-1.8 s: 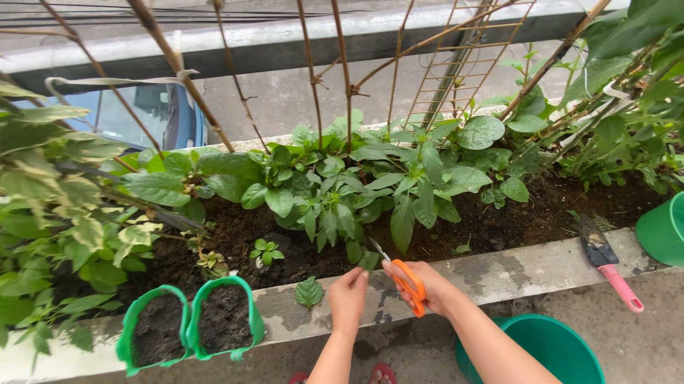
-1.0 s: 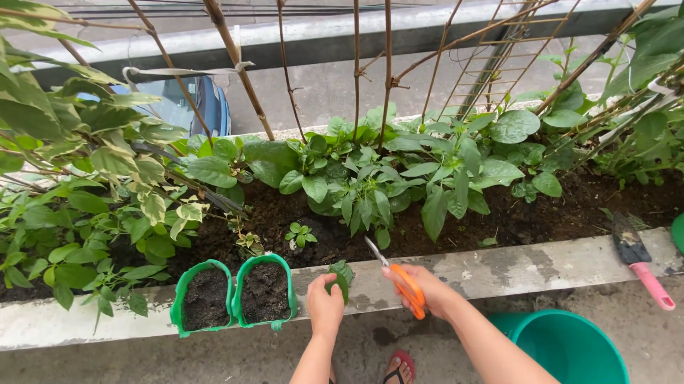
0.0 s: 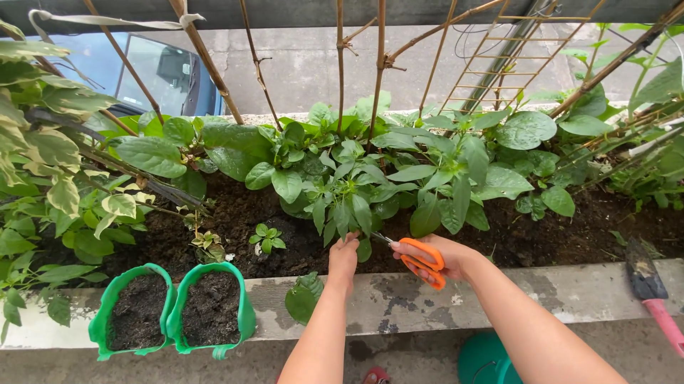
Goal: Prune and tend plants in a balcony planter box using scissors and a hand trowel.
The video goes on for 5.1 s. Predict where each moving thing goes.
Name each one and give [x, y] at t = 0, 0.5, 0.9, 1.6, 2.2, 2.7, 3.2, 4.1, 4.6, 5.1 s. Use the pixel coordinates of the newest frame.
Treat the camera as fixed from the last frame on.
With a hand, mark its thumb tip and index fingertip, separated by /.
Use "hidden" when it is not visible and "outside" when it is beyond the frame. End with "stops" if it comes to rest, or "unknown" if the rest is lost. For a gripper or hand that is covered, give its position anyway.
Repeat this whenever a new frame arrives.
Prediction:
orange-handled scissors: [416, 257] [414, 252] [398, 256] [397, 256] [398, 263] [391, 278] [383, 309] [359, 330] [313, 323] [325, 336]
small yellowish wilted leaf: hidden hidden hidden hidden hidden [325, 260] [313, 280] stops
left hand: [356, 241]/[359, 232] [357, 242]/[360, 232] [321, 273]/[319, 273] [350, 255]/[357, 236] [341, 244]/[344, 227] [325, 261]/[324, 253] [303, 299]/[304, 283] [254, 305]/[253, 290] [228, 294]/[233, 283] [191, 296]/[200, 275]
right hand: [393, 243]/[398, 262] [387, 241]/[400, 260] [377, 237]/[380, 256] [381, 234]/[380, 252] [383, 240]/[381, 258] [376, 254]/[374, 273] [369, 283]/[366, 300] [346, 312]/[346, 315] [299, 303]/[307, 315] [311, 311]/[316, 319]

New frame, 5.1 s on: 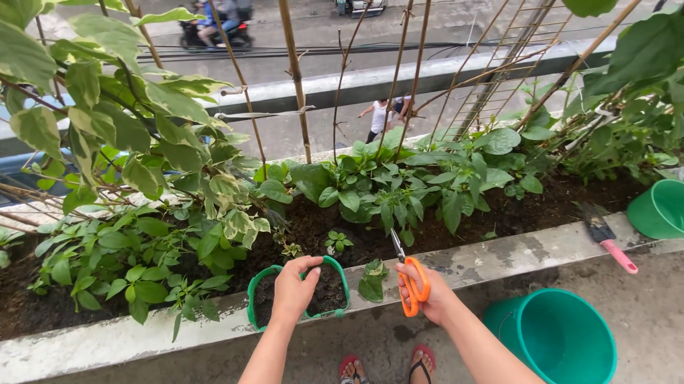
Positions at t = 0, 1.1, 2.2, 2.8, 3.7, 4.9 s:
orange-handled scissors: [410, 279] [503, 258] [531, 220] [485, 213] [529, 229] [472, 251]
left hand: [318, 270]/[318, 257] [426, 244]/[419, 236] [482, 229]/[472, 223] [482, 229]/[468, 222] [484, 235]/[471, 227] [395, 281]/[381, 270]
right hand: [398, 265]/[401, 272] [492, 245]/[492, 252] [518, 211]/[519, 217] [477, 208]/[476, 204] [522, 222]/[516, 225] [464, 244]/[461, 251]

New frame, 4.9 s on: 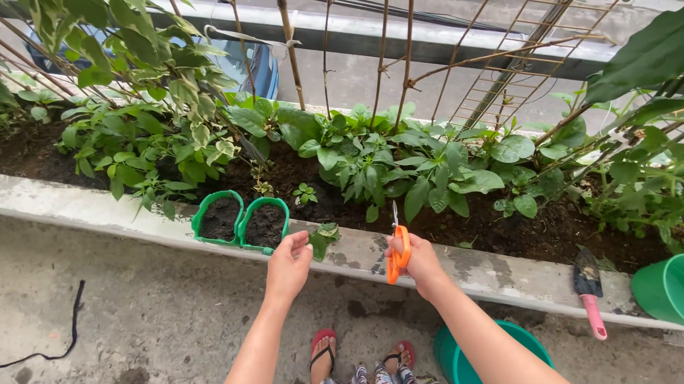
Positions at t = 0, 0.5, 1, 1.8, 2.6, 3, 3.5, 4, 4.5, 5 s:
orange-handled scissors: [398, 247] [400, 258] [421, 289] [583, 353] [538, 291] [518, 295] [519, 293] [516, 273] [518, 267] [521, 267]
pink-handled hand trowel: [589, 293] [589, 293] [589, 293] [589, 293] [589, 293] [583, 300] [542, 292] [553, 231] [566, 200] [550, 233]
left hand: [309, 246]/[304, 233] [289, 250]/[290, 237] [302, 252]/[305, 238] [440, 287]/[438, 271] [566, 282]/[559, 293] [540, 286]/[521, 279] [541, 280]/[506, 270] [542, 260]/[499, 249] [541, 255]/[505, 248] [545, 255]/[508, 248]
right hand: [391, 238]/[388, 244] [393, 246]/[391, 252] [419, 274]/[413, 282] [581, 335]/[568, 342] [551, 292]/[544, 294] [580, 314]/[575, 313] [533, 316]/[536, 319] [550, 247]/[556, 233] [554, 225]/[572, 202] [543, 259]/[557, 235]

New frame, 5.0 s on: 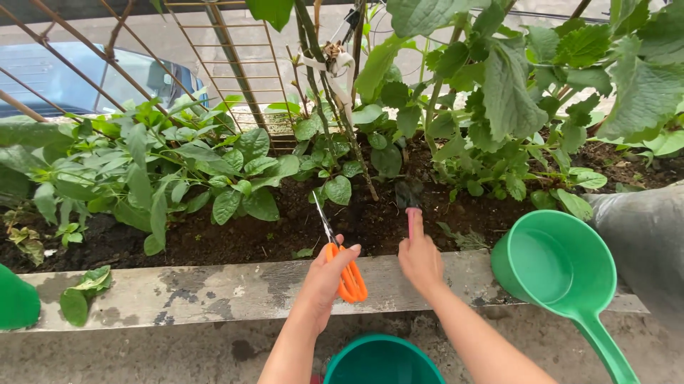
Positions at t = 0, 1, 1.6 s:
orange-handled scissors: [342, 266] [315, 275] [316, 280]
left hand: [356, 247]/[339, 240] [327, 257]/[313, 249] [328, 263]/[317, 253]
right hand: [408, 243]/[423, 209] [412, 252]/[428, 222] [406, 243]/[404, 208]

